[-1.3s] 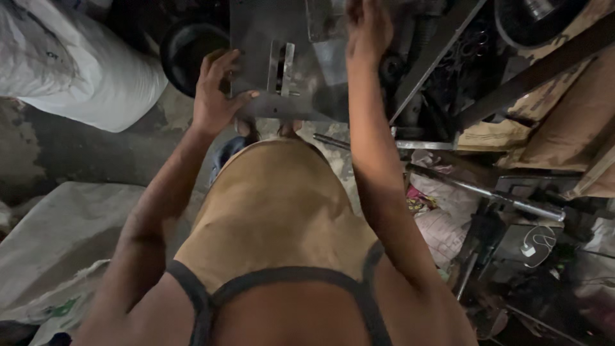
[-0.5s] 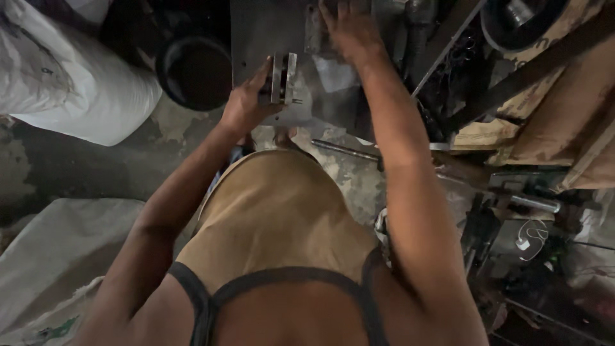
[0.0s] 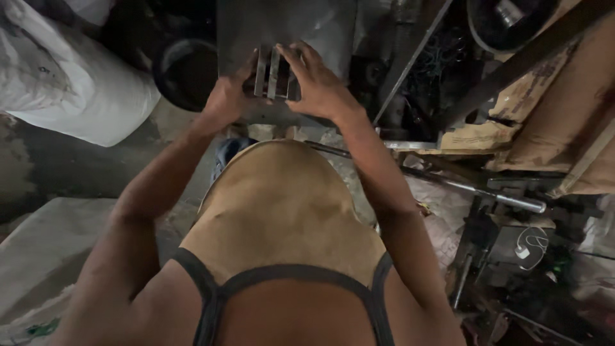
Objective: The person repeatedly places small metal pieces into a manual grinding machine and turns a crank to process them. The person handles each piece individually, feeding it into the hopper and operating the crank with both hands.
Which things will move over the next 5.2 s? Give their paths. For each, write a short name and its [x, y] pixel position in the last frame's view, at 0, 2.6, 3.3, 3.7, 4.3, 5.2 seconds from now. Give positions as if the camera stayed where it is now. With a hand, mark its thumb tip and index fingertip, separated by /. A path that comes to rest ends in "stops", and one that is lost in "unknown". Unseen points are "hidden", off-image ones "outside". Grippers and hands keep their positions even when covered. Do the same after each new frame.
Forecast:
long steel crank bar: [413, 173] [413, 173] [386, 168] [367, 157] [406, 158] [394, 142]
left hand: [268, 103]/[257, 48] [381, 14]/[378, 2] [261, 98]/[258, 90] [259, 99]/[258, 94] [316, 157]/[309, 144] [312, 143]/[295, 128]
right hand: [291, 104]/[284, 45] [429, 107]/[429, 105] [447, 163]/[461, 159] [343, 165]/[327, 164] [545, 150]/[533, 148] [496, 138]/[490, 135]

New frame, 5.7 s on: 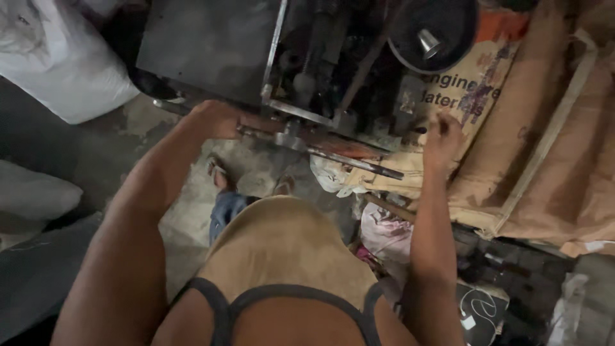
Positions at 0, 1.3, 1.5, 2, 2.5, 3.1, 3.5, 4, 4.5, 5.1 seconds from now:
small black switch lever: [420, 129] [429, 93] [430, 93] [431, 91] [430, 92] [433, 93] [436, 94] [431, 93] [420, 124] [411, 129]
left hand: [239, 136]/[236, 124] [239, 145]/[231, 136] [239, 146]/[231, 136] [240, 142]/[231, 137] [243, 141]/[232, 135] [241, 141]/[232, 134] [244, 140]/[232, 133] [238, 139]/[238, 135] [237, 132]/[233, 126] [204, 118]/[205, 111]
right hand: [433, 118]/[436, 114] [428, 88]/[428, 86] [428, 87]/[429, 85] [430, 86]/[430, 83] [429, 87]/[430, 84] [431, 86]/[432, 85] [435, 86]/[436, 83] [441, 86]/[441, 77] [417, 123]/[413, 118] [424, 128]/[417, 122]

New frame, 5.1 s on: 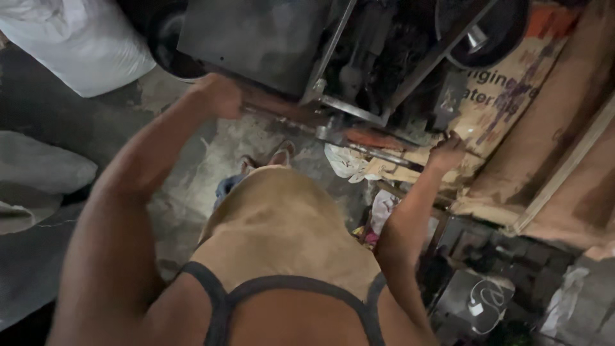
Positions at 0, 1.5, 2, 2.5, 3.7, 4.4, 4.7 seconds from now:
steel mold block with pins: hidden hidden hidden hidden hidden [262, 43] [290, 52]
flat steel mold plate: hidden hidden hidden hidden hidden [274, 54] [313, 69]
long steel crank bar: [325, 134] [356, 151] [361, 166] [377, 174] [382, 196] stops
small black switch lever: [442, 136] [468, 152] stops
left hand: [239, 115]/[239, 106] [291, 110]/[296, 103] [264, 72]/[269, 64] [261, 80]/[264, 73] outside [259, 75]/[262, 18] [310, 85]/[322, 44]
right hand: [457, 136]/[450, 129] [413, 168]/[398, 165] [309, 106]/[310, 103] [494, 204]/[510, 203] [451, 21]/[450, 15] [385, 120]/[386, 118] [382, 117]/[384, 117]

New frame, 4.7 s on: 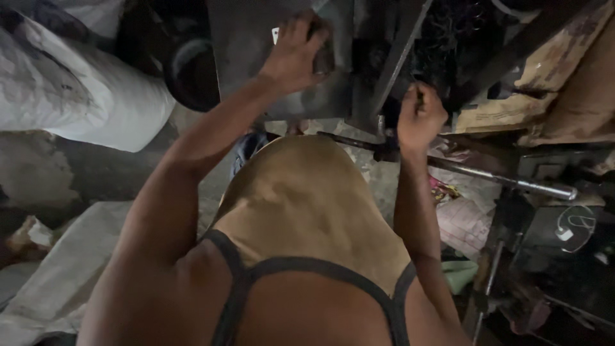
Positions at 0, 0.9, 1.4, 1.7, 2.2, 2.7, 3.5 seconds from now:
steel mold block with pins: [293, 50] [314, 66] [296, 71] [262, 66] [254, 62] [254, 62] [246, 69]
flat steel mold plate: [322, 53] [318, 20] [318, 20] [318, 20] [318, 20] [318, 20] [281, 69]
thin metal pin: [417, 86] [419, 72] [419, 83] [291, 65] [304, 57] hidden hidden
left hand: [324, 75]/[324, 29] [315, 97]/[328, 51] [297, 103]/[298, 63] [262, 99]/[259, 39] [252, 99]/[217, 46] [258, 104]/[233, 46] [251, 103]/[230, 42]
right hand: [410, 88]/[413, 86] [416, 81]/[419, 76] [414, 93]/[414, 88] [288, 75]/[290, 70] [314, 58]/[315, 53] outside [288, 96]/[261, 35]

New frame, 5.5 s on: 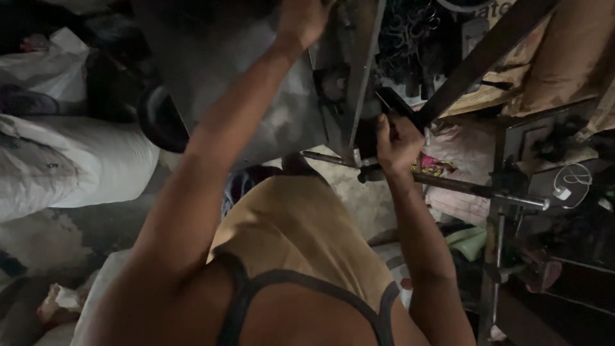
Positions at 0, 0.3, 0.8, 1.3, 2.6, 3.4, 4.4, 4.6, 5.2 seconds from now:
long steel crank bar: [418, 178] [418, 178] [410, 171] [364, 149] [353, 120] [347, 142] [338, 143] stops
small black switch lever: [497, 85] [497, 85] [497, 85] [497, 85] [497, 85] [513, 78] [478, 39] [480, 40] [485, 38]
right hand: [384, 116]/[386, 118] [385, 110]/[388, 110] [495, 222]/[497, 201] [331, 168]/[328, 158] [486, 102]/[477, 98] [512, 77]/[517, 68] [478, 39]/[477, 31] [479, 37]/[478, 32] [483, 37]/[481, 33]

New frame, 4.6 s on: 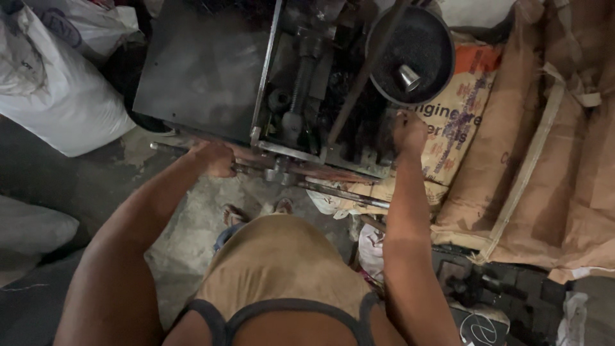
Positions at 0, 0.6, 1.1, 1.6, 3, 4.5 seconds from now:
small black switch lever: [403, 118] [405, 117] [406, 116] [408, 117] [402, 141] [400, 163]
left hand: [232, 176]/[227, 166] [232, 174]/[229, 167] [234, 173]/[227, 166] [236, 174]/[230, 166] [233, 168]/[227, 160] [205, 158]/[204, 145]
right hand: [400, 113]/[401, 111] [402, 111]/[403, 111] [402, 110]/[403, 110] [405, 111]/[404, 110] [403, 132]/[401, 129] [410, 155]/[399, 155]

